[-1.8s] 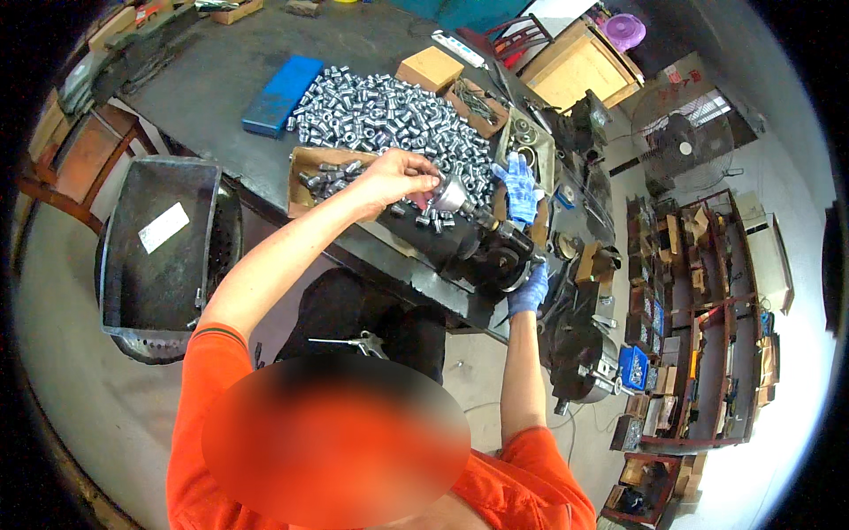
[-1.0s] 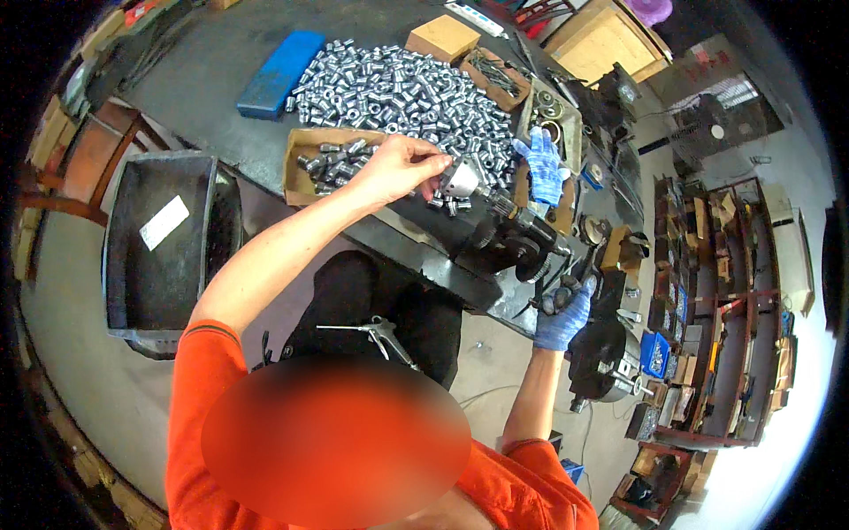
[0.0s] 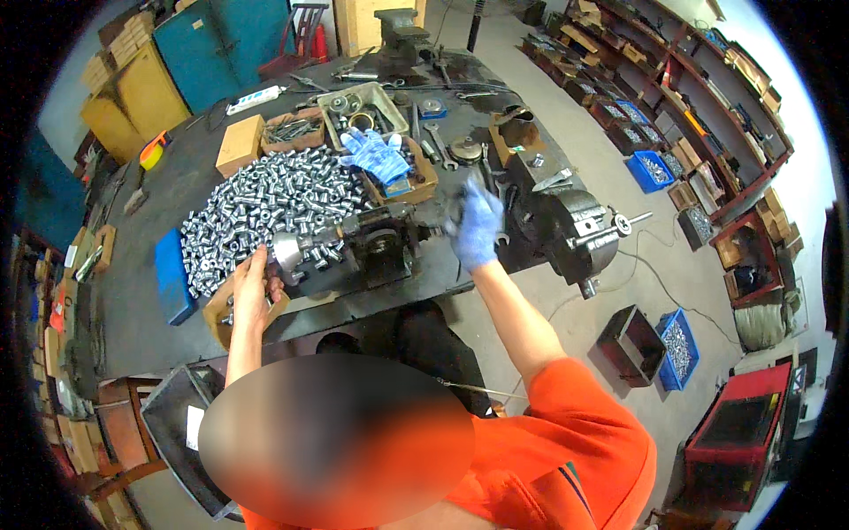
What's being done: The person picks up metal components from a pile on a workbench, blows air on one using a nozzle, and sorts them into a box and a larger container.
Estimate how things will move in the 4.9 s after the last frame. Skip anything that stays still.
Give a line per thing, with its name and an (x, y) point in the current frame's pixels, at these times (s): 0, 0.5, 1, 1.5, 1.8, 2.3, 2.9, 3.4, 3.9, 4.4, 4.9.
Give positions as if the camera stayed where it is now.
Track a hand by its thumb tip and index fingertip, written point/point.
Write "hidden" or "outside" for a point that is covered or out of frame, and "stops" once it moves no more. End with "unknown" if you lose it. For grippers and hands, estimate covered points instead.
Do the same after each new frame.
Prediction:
hand crank of bench machine: (458, 225) (446, 237) (443, 237) (465, 218) (466, 216) (458, 226) (456, 229) (470, 228) (455, 181) (457, 219) (441, 169)
small metal fitting: (268, 257) (226, 291) hidden hidden hidden hidden hidden hidden hidden hidden hidden
small metal fitting: hidden hidden hidden hidden hidden (214, 438) (279, 246) (288, 240) (288, 235) (289, 238) (281, 240)
left hand: (259, 247)/(271, 266) (233, 287)/(223, 287) (181, 390)/(174, 384) (248, 462)/(235, 446) (252, 453)/(246, 445) (220, 445)/(209, 434) (275, 248)/(284, 245) (285, 242)/(294, 240) (290, 241)/(298, 235) (285, 235)/(299, 248) (276, 236)/(288, 264)
right hand: (470, 179)/(455, 196) (453, 200)/(447, 219) (452, 202)/(445, 207) (472, 189)/(459, 190) (475, 187)/(462, 197) (469, 195)/(455, 205) (466, 197)/(455, 210) (480, 186)/(464, 205) (453, 147)/(443, 153) (463, 196)/(454, 202) (443, 132)/(436, 141)

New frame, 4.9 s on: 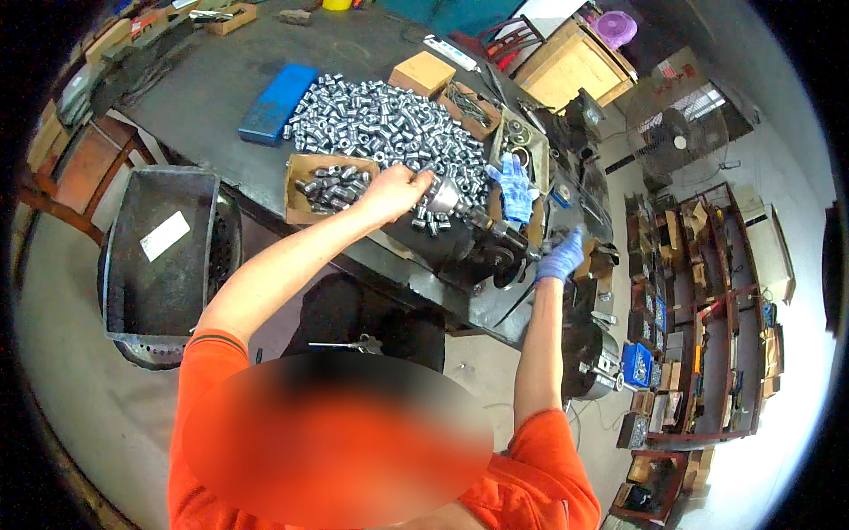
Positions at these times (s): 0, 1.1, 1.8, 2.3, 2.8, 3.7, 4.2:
hand crank of bench machine: (552, 246) (557, 248) (533, 290) (526, 292) stops
small metal fitting: (430, 180) (393, 170) hidden hidden hidden hidden hidden
small metal fitting: hidden hidden hidden hidden (198, 305) (181, 275) (428, 182)
left hand: (432, 174)/(411, 201) (403, 176)/(396, 172) (186, 328)/(189, 311) (194, 324)/(189, 310) (191, 317)/(189, 306) (181, 290)/(177, 282) (425, 176)/(426, 179)
right hand: (577, 227)/(567, 227) (583, 231)/(574, 226) (554, 275)/(542, 266) (550, 277)/(536, 277) stops

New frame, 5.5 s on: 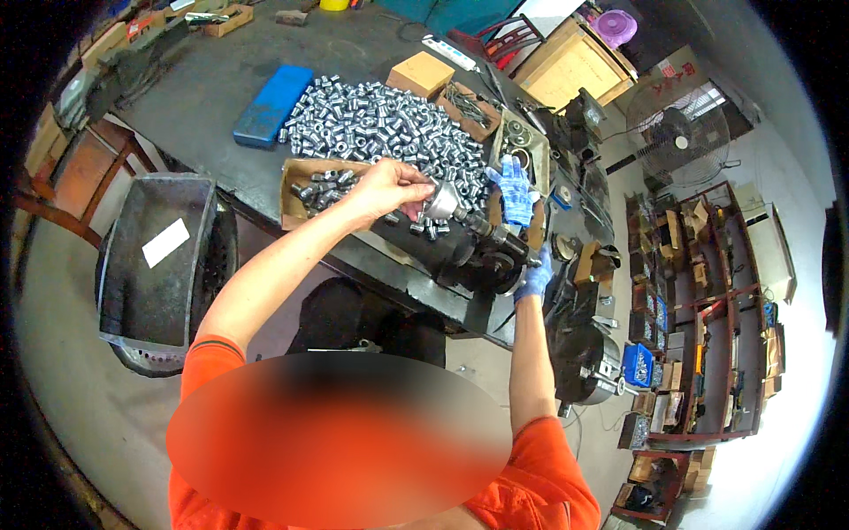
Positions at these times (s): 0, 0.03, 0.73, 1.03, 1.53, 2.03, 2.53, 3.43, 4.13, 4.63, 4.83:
cardboard box of metal fittings: (324, 191) (324, 191) (324, 191) (345, 196) (334, 185) (320, 189) (325, 203) (442, 400) (566, 500) (602, 511) (623, 496)
air blow gun: (367, 348) (367, 348) (367, 348) (364, 355) (501, 400) (642, 385) (635, 391) stops
hand crank of bench machine: (529, 268) (535, 263) (512, 297) stops
small metal fitting: (431, 189) (431, 189) (371, 164) hidden hidden hidden hidden hidden hidden hidden hidden
left hand: (430, 192)/(431, 194) (430, 192)/(430, 196) (384, 165)/(368, 184) (313, 172)/(309, 156) (300, 180)/(291, 182) (285, 196)/(281, 179) (288, 218)/(289, 214) (389, 378)/(387, 343) (576, 486)/(562, 465) (496, 445)/(484, 439) (508, 451)/(494, 450)
right hand: (548, 243)/(535, 242) (551, 240)/(538, 239) (472, 332)/(473, 330) (355, 358)/(356, 355) (487, 421)/(482, 413) (635, 386)/(631, 385) (481, 397)/(473, 392) (496, 410)/(488, 383) (573, 499)/(569, 491) (617, 514)/(615, 509) (639, 499)/(634, 497)

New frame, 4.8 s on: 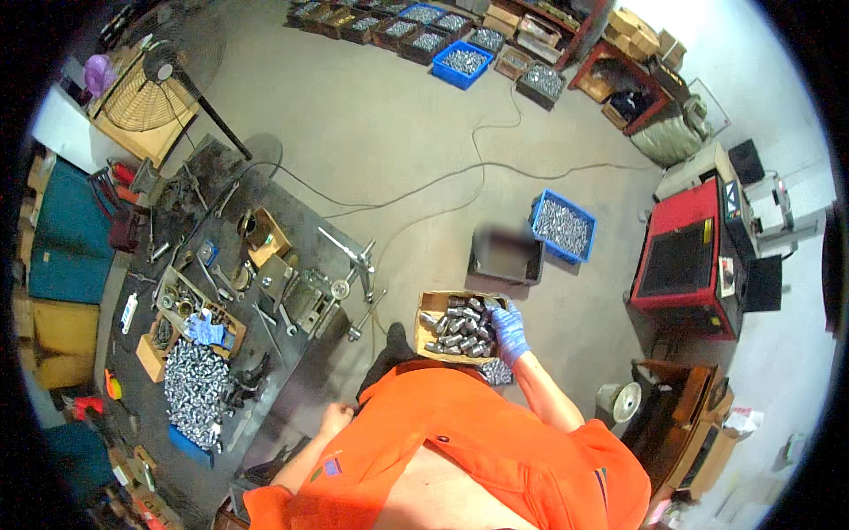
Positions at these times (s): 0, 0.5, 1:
cardboard box of metal fittings: (459, 327) (475, 232) (471, 131)
left hand: (350, 409)/(353, 409) (388, 356)/(391, 362) (400, 277)/(405, 281)
right hand: (489, 300)/(485, 298) (498, 204)/(493, 203) (489, 111)/(482, 114)

